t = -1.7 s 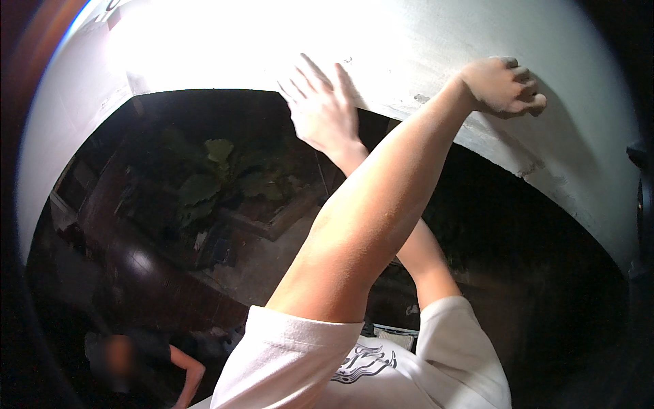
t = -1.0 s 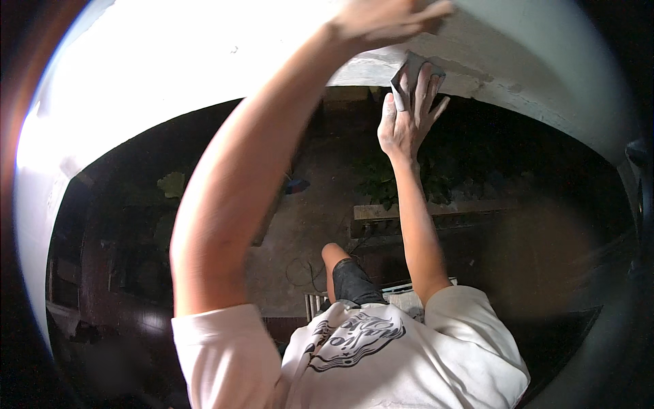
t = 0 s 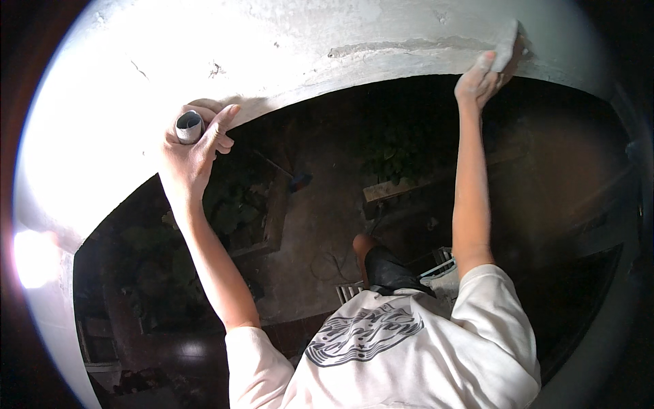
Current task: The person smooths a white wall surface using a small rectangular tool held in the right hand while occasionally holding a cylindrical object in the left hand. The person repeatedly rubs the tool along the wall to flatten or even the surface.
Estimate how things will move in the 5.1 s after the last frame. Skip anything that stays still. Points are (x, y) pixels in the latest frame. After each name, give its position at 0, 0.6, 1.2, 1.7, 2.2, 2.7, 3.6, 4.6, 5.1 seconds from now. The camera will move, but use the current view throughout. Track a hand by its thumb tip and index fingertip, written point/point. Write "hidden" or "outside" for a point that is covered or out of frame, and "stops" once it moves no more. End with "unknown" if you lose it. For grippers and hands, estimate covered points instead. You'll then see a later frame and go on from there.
folded gray sandpaper sheet: (475, 38) (502, 48) (501, 49) (501, 49) (406, 44) (320, 91) (315, 93) (338, 66) (279, 103)
small gray rolled tube: (189, 126) (186, 120) (186, 121) (190, 119) (192, 115) (192, 119) (186, 133) (171, 162) (148, 172)
left hand: (232, 107)/(222, 117) (231, 100)/(222, 111) (229, 102)/(222, 115) (232, 101)/(225, 116) (233, 98)/(229, 109) (232, 98)/(226, 110) (214, 100)/(217, 115) (181, 128)/(187, 139) (169, 142)/(162, 157)

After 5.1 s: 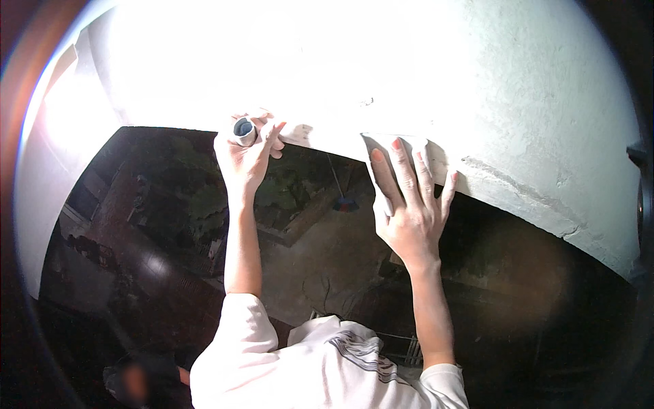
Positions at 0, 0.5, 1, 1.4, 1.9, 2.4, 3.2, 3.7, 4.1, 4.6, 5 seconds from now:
folded gray sandpaper sheet: (393, 160) (496, 162) (488, 163) (348, 129) (262, 122) (450, 172) (381, 144) (486, 190) (484, 188) (480, 184) (550, 209)
small gray rolled tube: (243, 131) (265, 117) (266, 127) (267, 139) (206, 163) (207, 177) (258, 114) hidden (177, 229) (303, 80) (333, 57)
left hand: (280, 120)/(264, 128) (286, 115)/(283, 115) (305, 131)/(287, 140) (299, 161)/(271, 155) (234, 148)/(230, 159) (228, 162)/(229, 172) (295, 97)/(296, 121) outside outside/(411, 388) unknown
right hand: (379, 192)/(371, 162) (457, 188)/(477, 150) (458, 194)/(469, 157) (350, 165)/(331, 129) (273, 153)/(249, 118) (443, 201)/(431, 175) (387, 186)/(367, 148) (472, 212)/(468, 188) (469, 216)/(467, 186) (464, 212)/(466, 182) (516, 215)/(534, 190)

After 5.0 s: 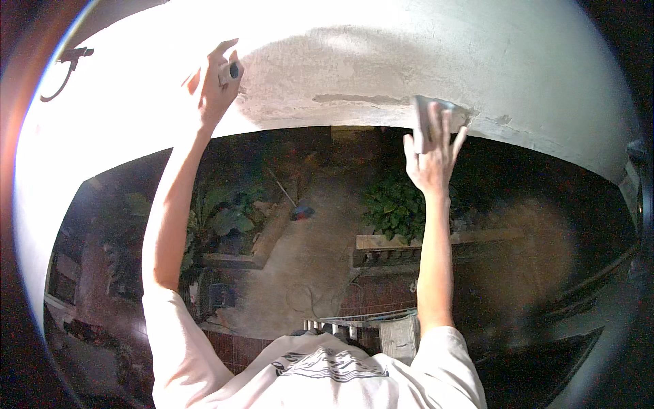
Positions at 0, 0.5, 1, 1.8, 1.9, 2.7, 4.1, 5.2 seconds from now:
folded gray sandpaper sheet: (436, 119) (391, 90) (379, 59) (363, 51) (363, 53) (205, 129) (252, 127) (291, 119)
small gray rolled tube: (231, 73) (229, 82) (238, 91) (218, 119) (217, 119) (183, 76) (187, 74) (194, 69)
left hand: (239, 61)/(232, 43) (236, 71)/(230, 52) (243, 82)/(243, 70) (242, 128)/(224, 123) (239, 131)/(220, 126) (205, 80)/(192, 93) (210, 69)/(202, 91) (209, 68)/(209, 78)
right hand: (409, 136)/(414, 110) (363, 119)/(368, 83) (347, 89)/(352, 52) (343, 83)/(345, 49) (345, 85)/(345, 50) (217, 151)/(197, 131) (257, 156)/(240, 132) (290, 144)/(271, 121)

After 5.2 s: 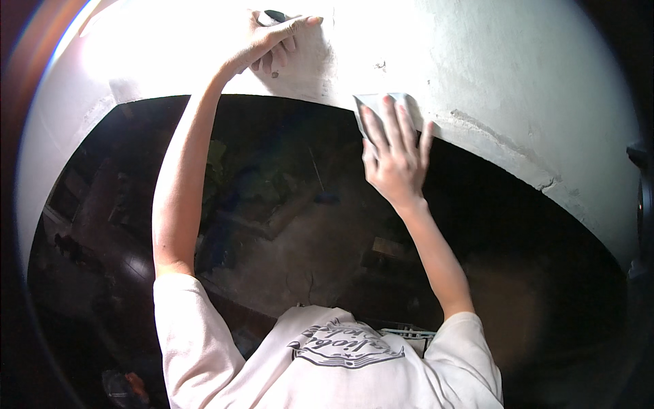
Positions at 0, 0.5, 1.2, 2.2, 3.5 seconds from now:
folded gray sandpaper sheet: (382, 117) (294, 96) (471, 135) (363, 266) (347, 257)
small gray rolled tube: (272, 17) (263, 17) (278, 144) hidden hidden
left hand: (295, 21)/(286, 34) (280, 23)/(274, 41) (303, 140)/(298, 163) (359, 274)/(362, 262) (339, 253)/(345, 239)
right hand: (370, 143)/(359, 111) (313, 128)/(285, 97) (436, 149)/(454, 122) (378, 264)/(368, 254) (376, 242)/(350, 238)

